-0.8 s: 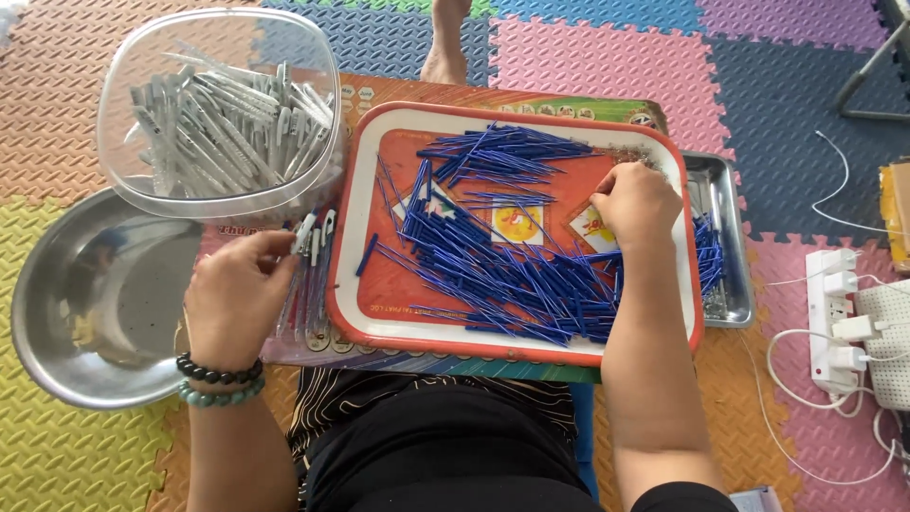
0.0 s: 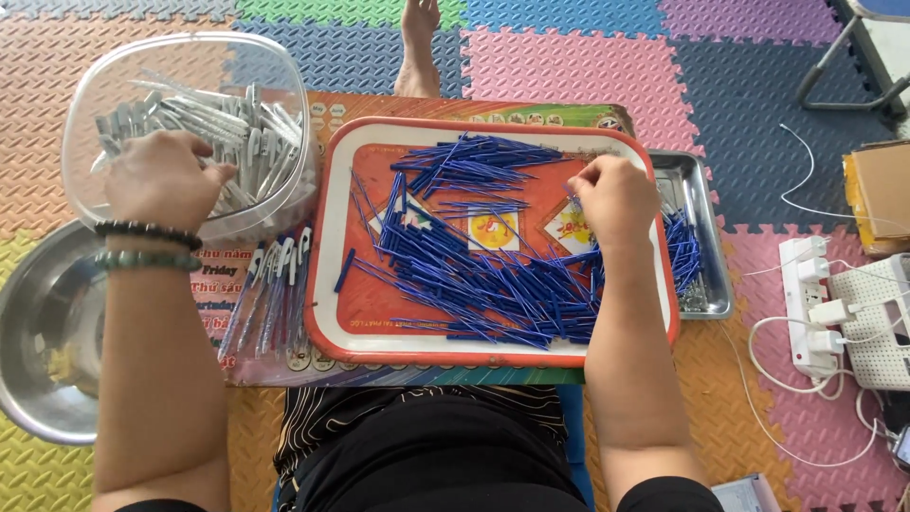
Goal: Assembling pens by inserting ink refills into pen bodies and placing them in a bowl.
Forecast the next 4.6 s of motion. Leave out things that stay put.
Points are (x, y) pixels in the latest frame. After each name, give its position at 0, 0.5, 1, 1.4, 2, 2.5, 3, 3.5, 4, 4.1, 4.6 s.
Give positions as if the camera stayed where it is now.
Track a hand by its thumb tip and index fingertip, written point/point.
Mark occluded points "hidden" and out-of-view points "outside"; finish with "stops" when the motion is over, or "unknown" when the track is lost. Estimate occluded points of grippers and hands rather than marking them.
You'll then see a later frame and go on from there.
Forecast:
clear pen body with white clip: hidden hidden (414, 159) (468, 180) (484, 188) (485, 189) (467, 170) (468, 181) (480, 200) stops
thin blue ink refill: hidden hidden hidden hidden hidden hidden hidden (542, 160) (563, 142) (551, 149) (486, 189)
tiny metal spring: hidden hidden hidden (528, 195) (522, 153) (514, 156) hidden hidden hidden hidden hidden
left hand: (231, 170)/(206, 161) (211, 174)/(208, 136) (396, 157)/(424, 130) (454, 193)/(470, 160) (482, 205)/(481, 195) (482, 208)/(482, 198) (468, 193)/(466, 181) (470, 207)/(465, 182) (477, 219)/(480, 194) stops
right hand: (576, 183)/(584, 184) (583, 203)/(585, 198) (575, 185)/(576, 181) (530, 197)/(533, 195) (532, 151)/(542, 142) (520, 154)/(527, 144) (510, 180)/(506, 180) (553, 138)/(569, 118) (584, 130)/(621, 101) (573, 132)/(604, 105) (520, 157)/(513, 158)

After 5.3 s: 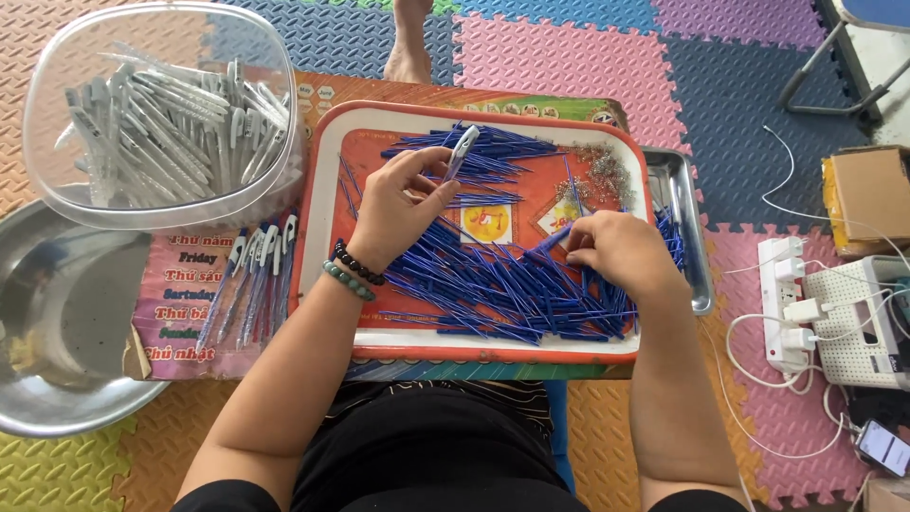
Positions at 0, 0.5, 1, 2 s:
short blue pen plunger: hidden (525, 268) (499, 176) (511, 126)
left hand: (455, 183)/(451, 150) (451, 180)/(447, 147) (451, 182)/(447, 148) (463, 200)/(469, 166)
right hand: (575, 260)/(575, 254) (532, 283)/(535, 274) (497, 174)/(494, 166) (509, 133)/(526, 110)

